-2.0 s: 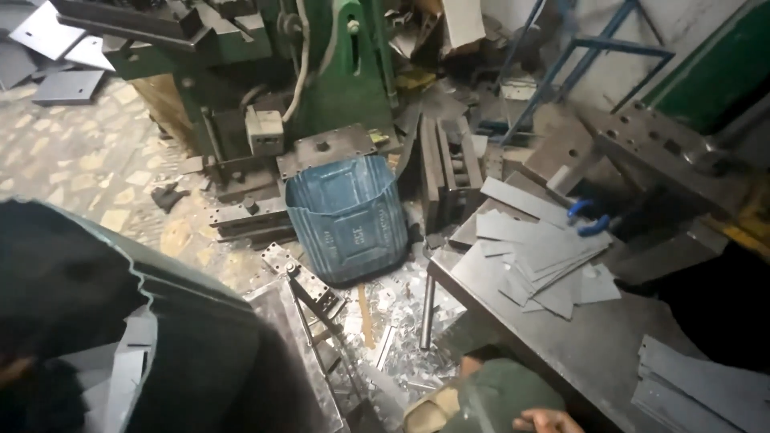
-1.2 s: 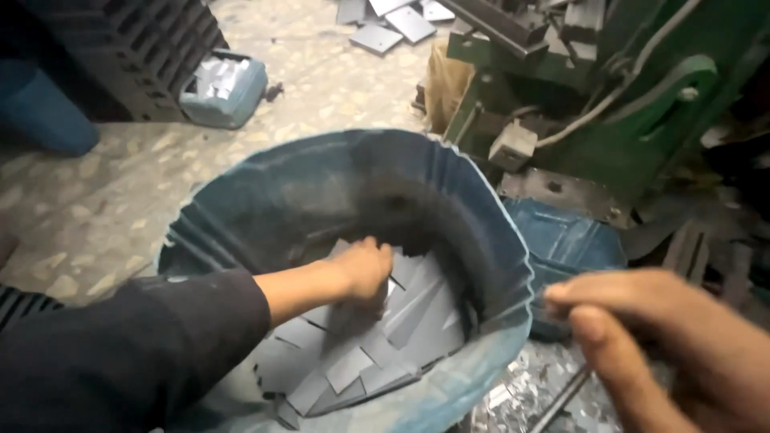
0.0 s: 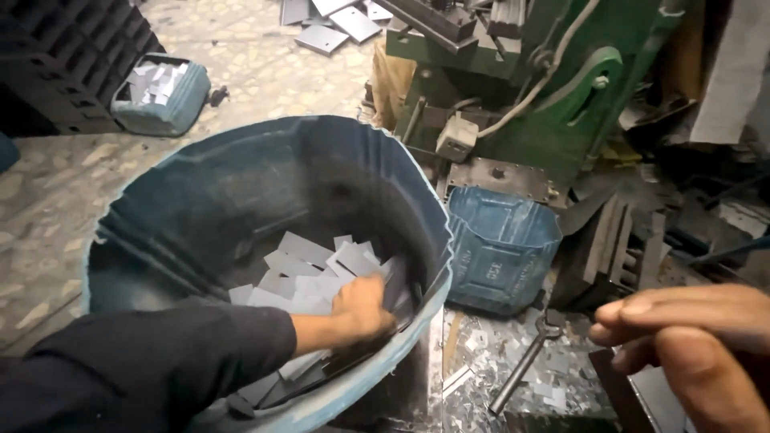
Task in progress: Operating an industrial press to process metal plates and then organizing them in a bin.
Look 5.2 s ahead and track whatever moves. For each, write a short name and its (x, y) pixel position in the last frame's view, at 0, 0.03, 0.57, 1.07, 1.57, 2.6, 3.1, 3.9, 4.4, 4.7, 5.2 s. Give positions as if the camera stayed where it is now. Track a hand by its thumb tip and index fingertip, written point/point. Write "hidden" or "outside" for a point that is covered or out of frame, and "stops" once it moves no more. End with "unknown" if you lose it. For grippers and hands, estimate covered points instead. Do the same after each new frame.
small bunch of gray metal strips: (367, 301) (367, 299) (296, 178) (490, 281) outside outside outside outside outside outside outside
left hand: (386, 319)/(375, 300) (382, 315)/(373, 298) (268, 168)/(313, 175) (478, 305)/(488, 301) outside unknown
right hand: (690, 333)/(642, 310) (684, 337)/(641, 317) outside outside outside outside outside outside outside outside outside

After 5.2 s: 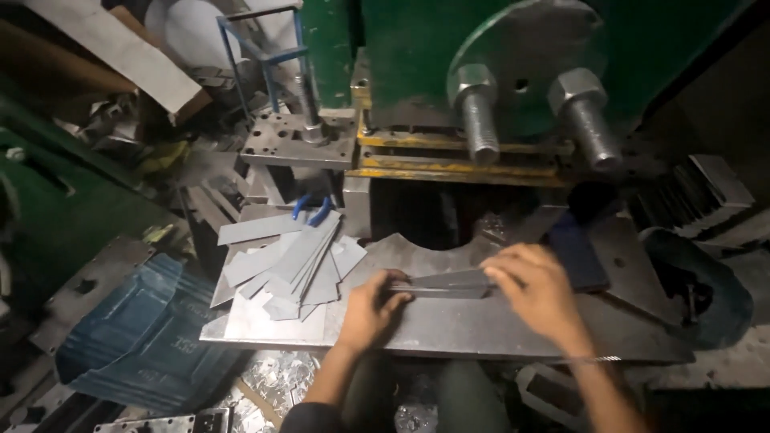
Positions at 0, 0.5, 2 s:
flat gray metal plate: (451, 278) (310, 255) (306, 247)
left hand: (410, 300)/(406, 279) (390, 309)/(386, 293) (373, 287)/(393, 277)
right hand: (491, 272)/(485, 269) (325, 274)/(322, 270) (461, 312)/(460, 282)

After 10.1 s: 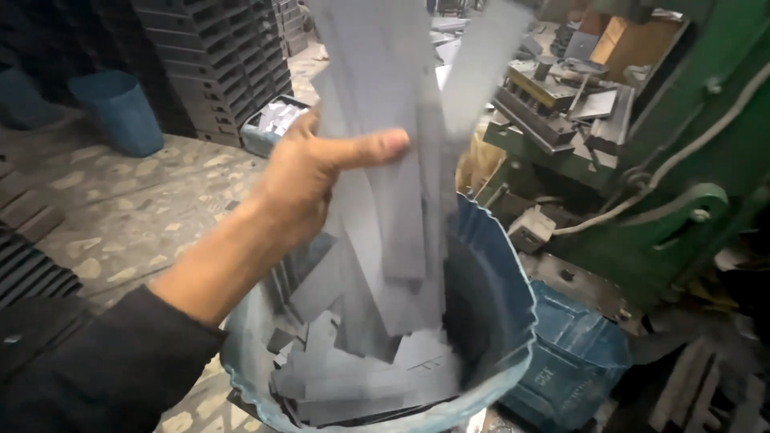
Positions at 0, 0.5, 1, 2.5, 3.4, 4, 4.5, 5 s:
thick bunch of gray metal strips: (391, 156) (634, 380) outside outside outside outside outside outside
left hand: (395, 148)/(390, 116) (664, 382)/(644, 324) outside outside outside outside outside outside

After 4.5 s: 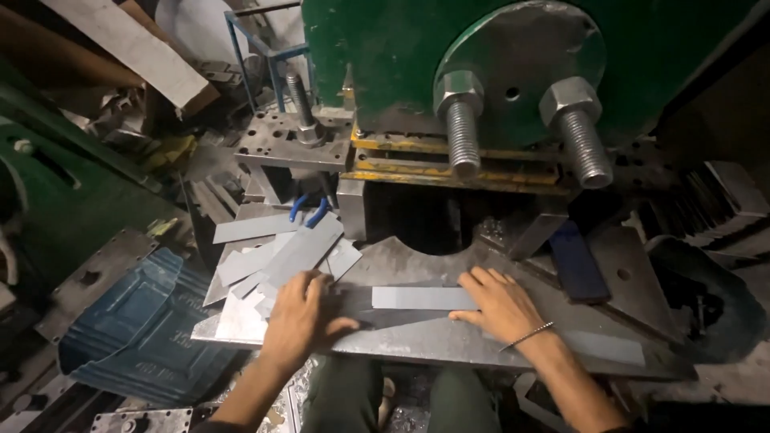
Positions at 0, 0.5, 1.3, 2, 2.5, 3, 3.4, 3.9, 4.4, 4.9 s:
thick bunch of gray metal strips: (409, 302) (402, 304) (419, 301) (426, 289) (428, 289) (428, 290) (417, 290) (423, 292) (428, 289) (430, 289)
left hand: (361, 328)/(327, 275) (293, 324)/(303, 307) (388, 310)/(396, 281) (418, 305)/(412, 261) (405, 304)/(413, 273) (393, 300)/(399, 287) (382, 321)/(386, 302) (398, 313)/(367, 272) (394, 309)/(371, 270) (395, 307)/(368, 267)
right hand: (453, 316)/(465, 286) (451, 316)/(463, 287) (456, 322)/(464, 288) (479, 288)/(472, 275) (472, 306)/(474, 297) (464, 303)/(462, 262) (471, 300)/(455, 267) (464, 306)/(460, 280) (468, 305)/(476, 273) (479, 307)/(482, 275)

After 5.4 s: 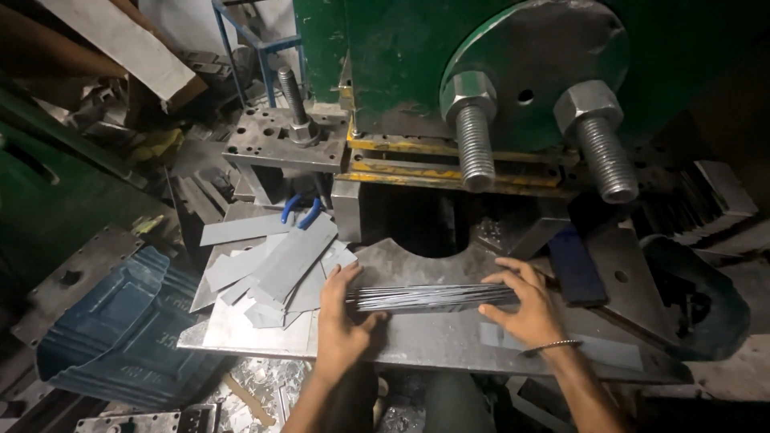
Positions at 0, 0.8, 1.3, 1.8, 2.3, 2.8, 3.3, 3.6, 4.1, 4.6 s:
left hand: (387, 317)/(361, 269) (386, 321)/(365, 266) (358, 329)/(375, 278) (323, 306)/(339, 292) (331, 335)/(353, 324) (397, 324)/(405, 294) (404, 330)/(357, 255) (399, 324)/(372, 255) (411, 314)/(391, 251) (398, 311)/(385, 239)
right hand: (485, 312)/(485, 283) (497, 312)/(498, 282) (503, 311)/(503, 284) (506, 310)/(505, 292) (503, 300)/(502, 281) (485, 316)/(498, 276) (474, 317)/(483, 291) (469, 316)/(476, 283) (466, 311)/(470, 283) (451, 309)/(470, 245)

